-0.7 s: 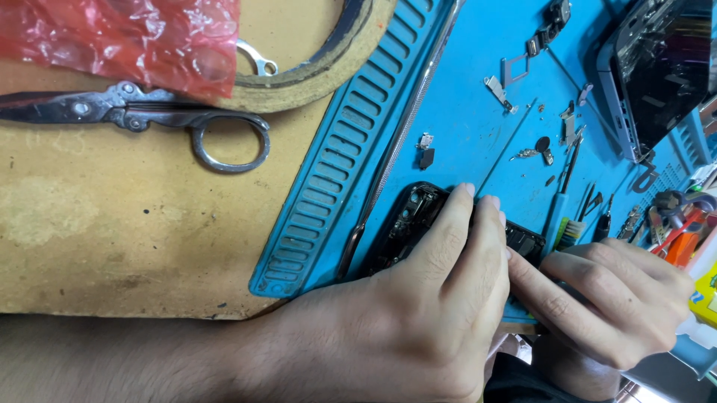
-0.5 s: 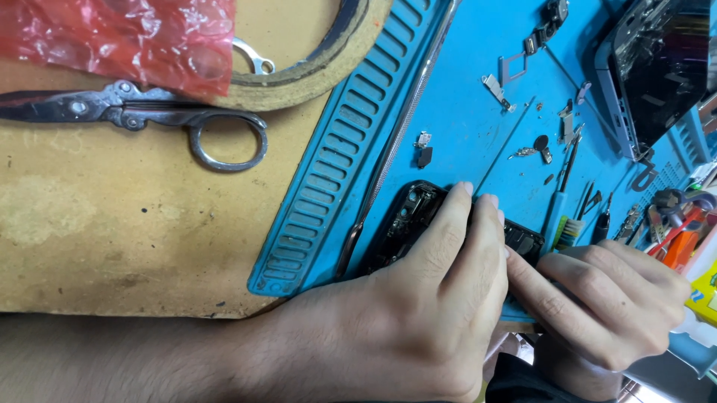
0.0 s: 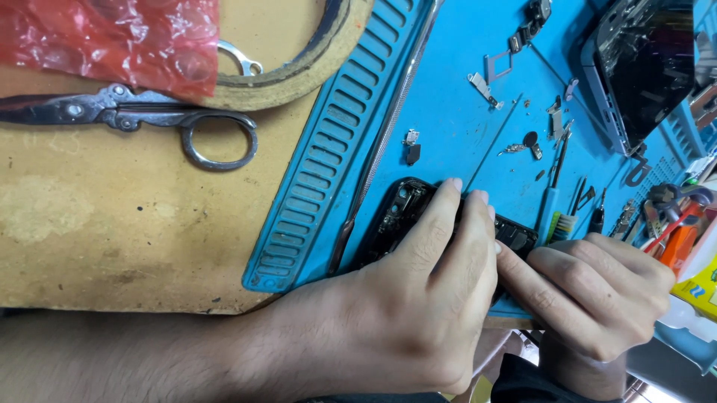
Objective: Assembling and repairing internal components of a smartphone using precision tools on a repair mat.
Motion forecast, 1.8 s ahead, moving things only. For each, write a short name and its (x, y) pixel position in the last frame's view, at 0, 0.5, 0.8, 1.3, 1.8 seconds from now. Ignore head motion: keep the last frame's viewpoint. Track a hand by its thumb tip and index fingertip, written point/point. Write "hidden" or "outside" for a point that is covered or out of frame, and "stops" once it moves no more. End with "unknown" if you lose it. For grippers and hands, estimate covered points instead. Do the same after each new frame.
left hand: (526, 335)/(499, 237) (495, 309)/(497, 230) (493, 290)/(498, 230) (508, 307)/(505, 243) (521, 318)/(512, 245)
right hand: (517, 258)/(492, 249) (512, 251)/(492, 246) (516, 254)/(493, 245) (519, 268)/(498, 242) (516, 265)/(518, 251)

